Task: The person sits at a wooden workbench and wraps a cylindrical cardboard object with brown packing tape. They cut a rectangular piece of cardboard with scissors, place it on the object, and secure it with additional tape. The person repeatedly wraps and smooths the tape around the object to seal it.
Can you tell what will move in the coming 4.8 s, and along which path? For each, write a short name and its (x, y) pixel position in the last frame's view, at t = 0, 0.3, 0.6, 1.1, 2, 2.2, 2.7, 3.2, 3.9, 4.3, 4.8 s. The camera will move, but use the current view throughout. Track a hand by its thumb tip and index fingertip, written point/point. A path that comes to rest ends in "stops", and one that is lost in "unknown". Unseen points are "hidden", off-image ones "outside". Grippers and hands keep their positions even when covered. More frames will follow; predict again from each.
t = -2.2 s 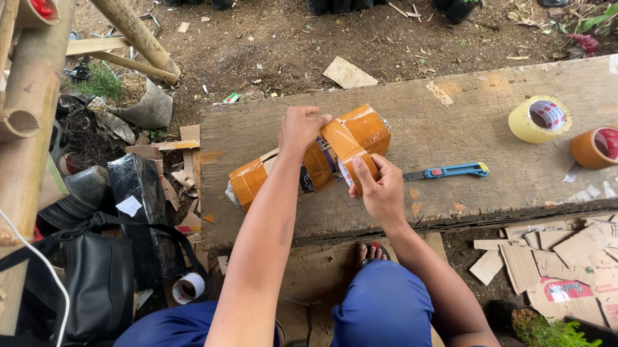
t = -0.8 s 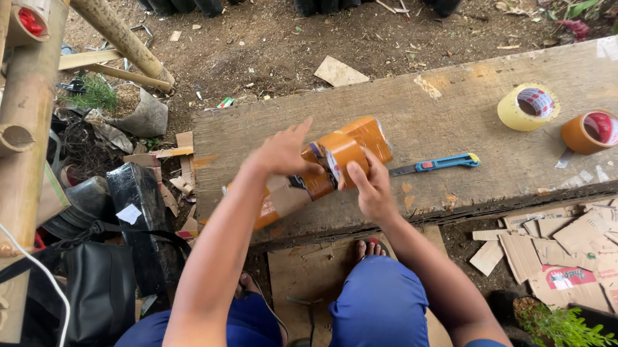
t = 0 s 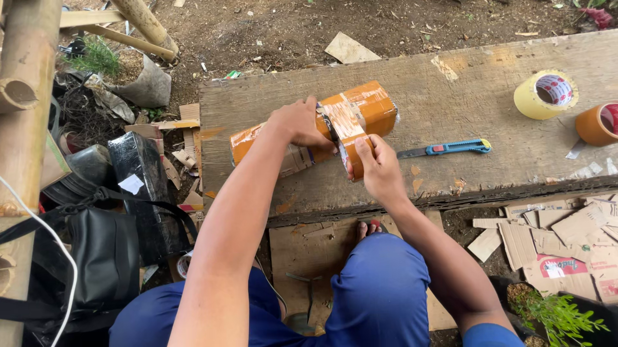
cardboard package wrapped in brown tape: (315, 133) (316, 137) (321, 152) (314, 140) (320, 148) (319, 141) (315, 127) (314, 136) (312, 142) stops
brown packing tape roll: (357, 158) (359, 167) (360, 144) (351, 111) (368, 162) (357, 136) (360, 149) (356, 173) (363, 183) stops
left hand: (331, 153)/(309, 106) (332, 154)/(315, 113) (343, 153)/(328, 100) (336, 167)/(320, 102) (339, 165)/(321, 126) (342, 149)/(316, 103) (334, 158)/(315, 96) (333, 154)/(366, 117) (374, 196)/(359, 161) (373, 182)/(359, 161) (375, 185)/(346, 139)
right hand: (360, 138)/(352, 149) (363, 150)/(355, 158) (366, 148)/(361, 133) (359, 90)/(351, 100) (373, 157)/(363, 151) (363, 133)/(352, 126) (363, 123)/(355, 138) (363, 155)/(353, 163) (384, 164)/(365, 169) (423, 148)/(416, 144) (397, 154)/(394, 155)

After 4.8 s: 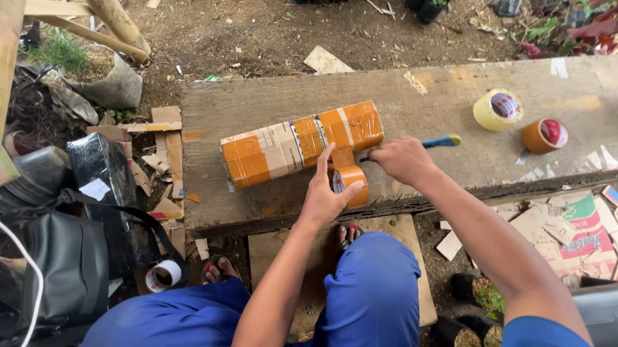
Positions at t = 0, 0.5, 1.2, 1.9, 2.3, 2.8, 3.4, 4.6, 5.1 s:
cardboard package wrapped in brown tape: (301, 144) (297, 145) (300, 145) (341, 126) (345, 124) (348, 128) (347, 127) (354, 124) (353, 124)
brown packing tape roll: (351, 186) (348, 187) (321, 244) (306, 187) (340, 189) (355, 185) (348, 169) stops
blue utility knife: (421, 146) (426, 163) stops
left hand: (363, 185)/(334, 142) (366, 185)/(356, 162) (332, 259)/(339, 228) (314, 182)/(273, 137) (341, 178)/(308, 143) (312, 122)/(297, 101) (314, 103)/(295, 88) (327, 185)/(323, 104) (327, 180)/(312, 102)
right hand: (377, 158)/(375, 159) (332, 158)/(317, 117) (326, 172)/(309, 105) (350, 163)/(332, 103) (351, 215)/(347, 193) (354, 174)/(357, 183) (351, 156)/(345, 164) stops

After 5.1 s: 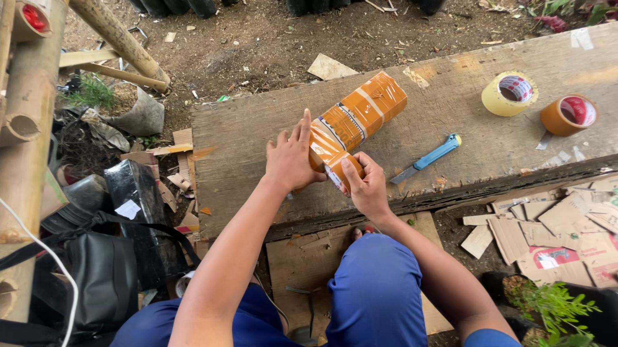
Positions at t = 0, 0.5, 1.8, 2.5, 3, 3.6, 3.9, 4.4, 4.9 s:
cardboard package wrapped in brown tape: (346, 127) (341, 131) (342, 141) (324, 132) (325, 141) (324, 138) (330, 124) stops
brown packing tape roll: (344, 173) (342, 172) (342, 174) (321, 147) (315, 154) (311, 148) (311, 146) (303, 129) (321, 154)
left hand: (328, 184)/(305, 111) (321, 179)/(299, 128) (322, 168)/(328, 139) (309, 146)/(306, 134) (303, 155)/(307, 138) (305, 147)/(299, 115) (316, 183)/(274, 123) (308, 175)/(275, 127) (306, 170)/(274, 127)
right hand: (344, 161)/(341, 170) (342, 163)/(340, 169) (345, 164)/(342, 172) (318, 127)/(316, 138) (312, 138)/(312, 148) (310, 129)/(307, 138) (305, 117)/(307, 131) (300, 114)/(299, 123) (316, 135)/(317, 146)

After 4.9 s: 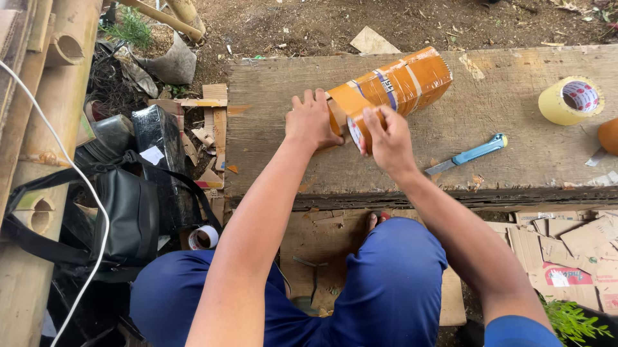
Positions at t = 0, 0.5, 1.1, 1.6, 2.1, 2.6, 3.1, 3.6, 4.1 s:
cardboard package wrapped in brown tape: (375, 98) (378, 99) (379, 118) (380, 107) (374, 110) (380, 105) (377, 103) (378, 106) (373, 103)
brown packing tape roll: (366, 130) (366, 147) (372, 138) (360, 118) (358, 112) (352, 105) (352, 105) (348, 91) (371, 143)
left hand: (341, 145)/(316, 95) (342, 145)/(315, 94) (354, 144)/(330, 126) (350, 170)/(325, 103) (319, 143)/(299, 94) (354, 161)/(322, 103) (352, 160)/(322, 104) (354, 156)/(321, 105) (353, 143)/(317, 100)
right hand: (366, 109)/(362, 121) (368, 133)/(361, 143) (381, 128)/(371, 125) (371, 103)/(362, 109) (370, 101)/(355, 102) (366, 95)/(351, 100) (364, 95)/(350, 102) (345, 59)/(347, 85) (370, 130)/(368, 144)

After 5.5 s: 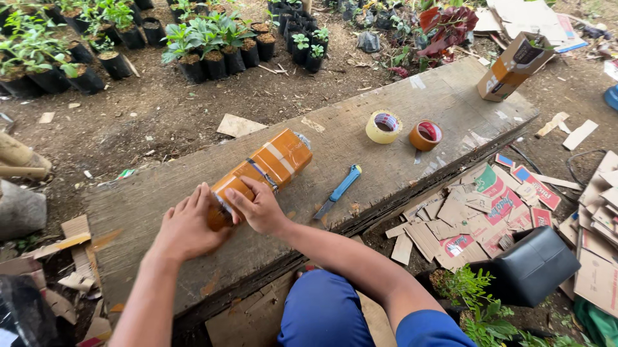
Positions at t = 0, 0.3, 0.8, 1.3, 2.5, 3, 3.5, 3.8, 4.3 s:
brown packing tape roll: (234, 200) (231, 195) (257, 218) (260, 228) (265, 239) (268, 239) (270, 240) (268, 240) (265, 241)
blue utility knife: (338, 191) (338, 191) (338, 191) (338, 191) (338, 191) (332, 190) (297, 186) (295, 177) (276, 166)
left hand: (229, 230)/(201, 182) (240, 228)/(197, 182) (238, 232)/(193, 178) (235, 230)/(193, 175) (273, 232)/(245, 207) (271, 232)/(224, 200) (272, 232)/(224, 201) (270, 232)/(220, 200) (267, 227)/(253, 206)
right hand: (229, 192)/(226, 196) (222, 183)/(221, 191) (248, 205)/(247, 218) (253, 215)/(252, 225) (284, 218)/(273, 217) (321, 192)/(317, 184) (271, 200)/(265, 194) (270, 205)/(256, 204) (246, 213)/(256, 182)

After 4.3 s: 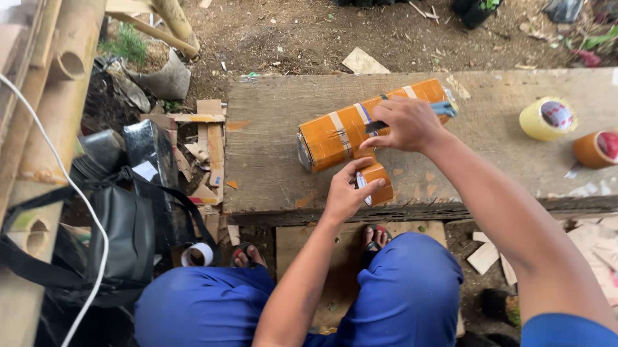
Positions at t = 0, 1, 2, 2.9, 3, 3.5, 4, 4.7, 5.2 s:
cardboard package wrapped in brown tape: (375, 123) (375, 127) (375, 127) hidden hidden hidden (327, 123) (306, 118) (306, 118)
brown packing tape roll: (375, 184) (343, 254) (436, 173) (465, 131) stops
blue utility knife: (415, 116) (415, 117) (442, 171) stops
rectangular cardboard piece: (515, 257) (515, 257) (515, 257) (515, 257) (515, 257) (510, 253) (513, 247) (319, 175) (299, 172)
left hand: (394, 171)/(382, 147) (366, 263)/(374, 218) (421, 208)/(420, 156) unknown
right hand: (365, 150)/(385, 124) (370, 159)/(371, 119) (441, 195)/(444, 182) (504, 195)/(514, 194) (507, 225)/(515, 231) (527, 262)/(554, 254) (529, 252)/(526, 245) (321, 187)/(315, 174) (323, 205)/(309, 200)

